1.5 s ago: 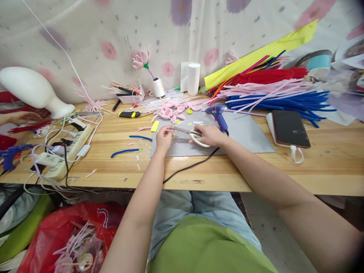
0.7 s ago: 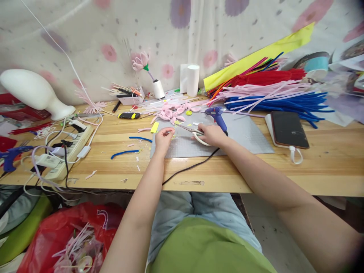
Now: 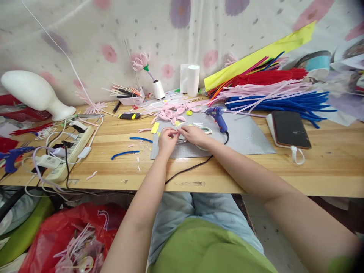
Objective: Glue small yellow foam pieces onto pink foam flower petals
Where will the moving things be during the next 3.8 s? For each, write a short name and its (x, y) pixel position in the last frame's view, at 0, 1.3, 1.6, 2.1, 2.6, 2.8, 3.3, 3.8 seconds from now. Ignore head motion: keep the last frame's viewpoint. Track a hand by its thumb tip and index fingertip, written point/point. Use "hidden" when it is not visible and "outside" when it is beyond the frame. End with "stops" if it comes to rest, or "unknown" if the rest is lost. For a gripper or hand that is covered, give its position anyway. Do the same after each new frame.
blue hot glue gun: (218, 117) (218, 117) (218, 117) (216, 106) (211, 114) (218, 106) (216, 105) (256, 64)
long pale pink pipe cleaner: (245, 114) (245, 114) (233, 118) (215, 125) (196, 131) (198, 130) (200, 126) (230, 69)
left hand: (179, 133)/(178, 134) (180, 132)/(178, 133) (179, 131)/(178, 133) (176, 132)/(177, 132) (171, 130)/(172, 131) (175, 130)/(175, 130) (189, 132)/(186, 133) (182, 123)/(182, 124)
right hand: (178, 129)/(181, 135) (186, 126)/(193, 134) (217, 123)/(228, 125) (208, 116)/(208, 116) (200, 120)/(202, 123) (208, 113)/(211, 112) (208, 111)/(211, 110) (243, 74)/(242, 75)

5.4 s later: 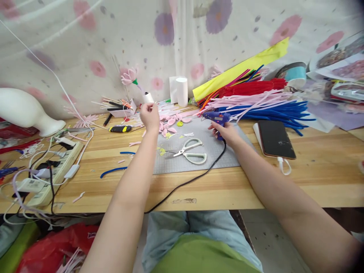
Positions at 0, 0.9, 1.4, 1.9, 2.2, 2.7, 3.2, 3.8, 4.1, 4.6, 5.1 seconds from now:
blue hot glue gun: (218, 118) (202, 121) (185, 126) (182, 127) (182, 128) (181, 128) (183, 127) (185, 135) stops
long pale pink pipe cleaner: (134, 91) (195, 113) stops
small yellow foam piece: hidden (177, 136) (177, 138) (175, 137) (175, 137) (175, 137) (172, 138) (167, 136) stops
left hand: (156, 105)/(156, 106) (178, 137)/(177, 138) (178, 140)/(180, 140) (177, 141)/(178, 141) (176, 141)/(177, 141) (177, 141)/(177, 140) (174, 140)/(174, 140) (165, 139)/(165, 138) stops
right hand: (210, 123)/(212, 126) (191, 131)/(195, 128) (177, 137)/(181, 132) (177, 138)/(179, 135) (177, 139)/(178, 134) (176, 140)/(178, 135) (178, 138)/(180, 134) (180, 142)/(185, 142) (180, 143)/(181, 141) stops

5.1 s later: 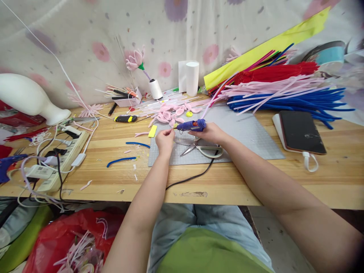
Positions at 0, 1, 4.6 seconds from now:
blue hot glue gun: (194, 126) (194, 125) (234, 115)
right hand: (189, 133)/(189, 131) (189, 133)/(188, 129) (225, 122)/(226, 119)

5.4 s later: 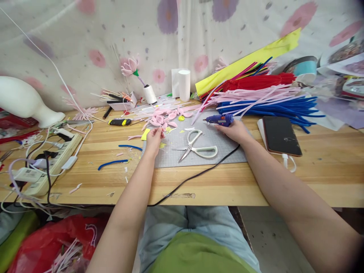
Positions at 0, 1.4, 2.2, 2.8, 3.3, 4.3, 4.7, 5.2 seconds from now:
left hand: (164, 125)/(163, 130) (173, 126)/(173, 125) (171, 129)/(167, 126) (175, 136)/(169, 129) (177, 135)/(171, 131) (174, 134)/(166, 125) (172, 134)/(166, 129) (169, 134)/(164, 129)
right hand: (214, 125)/(216, 124) (214, 126)/(216, 124) (214, 132)/(222, 128) (182, 136)/(183, 135) (175, 133)/(176, 135) (173, 134)/(176, 138) (195, 144)/(191, 140) (201, 148)/(195, 144)

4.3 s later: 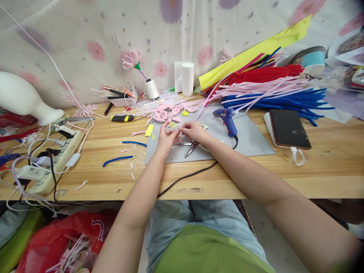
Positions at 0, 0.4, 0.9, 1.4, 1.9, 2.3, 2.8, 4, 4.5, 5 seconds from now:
white-handled scissors: (198, 143) (198, 143) (198, 143) (191, 130) (187, 132) (189, 133) (194, 133) (196, 138) stops
small yellow foam piece: (177, 130) (172, 129) (172, 126) (172, 126) (170, 128) (171, 128) hidden (187, 123) (172, 123) hidden
left hand: (179, 129)/(171, 121) (177, 130)/(170, 125) (174, 129)/(169, 124) (176, 127)/(172, 127) (177, 128)/(175, 129) (177, 128)/(174, 129) (166, 127)/(167, 131) (174, 123)/(175, 122) (164, 121)/(169, 121) (161, 133)/(161, 124)
right hand: (178, 129)/(180, 133) (201, 139)/(196, 135) (207, 143)/(199, 139) (189, 134)/(193, 126) (185, 137)/(192, 133) (185, 136)/(192, 134) (192, 136)/(201, 133) (187, 126)/(187, 122) (175, 125)/(176, 118) (187, 116)/(178, 113)

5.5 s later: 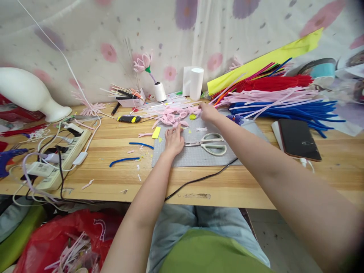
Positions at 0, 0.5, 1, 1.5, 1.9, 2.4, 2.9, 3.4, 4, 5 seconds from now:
left hand: (180, 139)/(183, 123) (178, 135)/(179, 130) (178, 133)/(179, 130) (170, 134)/(167, 133) (173, 139)/(167, 131) (171, 139)/(172, 138) (171, 139)/(172, 139) (174, 133)/(173, 131) (167, 135)/(169, 129) (175, 135)/(176, 136)
right hand: (201, 115)/(198, 109) (191, 122)/(189, 122) (185, 128)/(185, 129) (195, 126)/(194, 127) (197, 140)/(198, 137) (201, 136)/(201, 137) (202, 136)/(201, 136) (184, 131)/(184, 125) (183, 128)/(188, 124) (190, 127)/(190, 125)

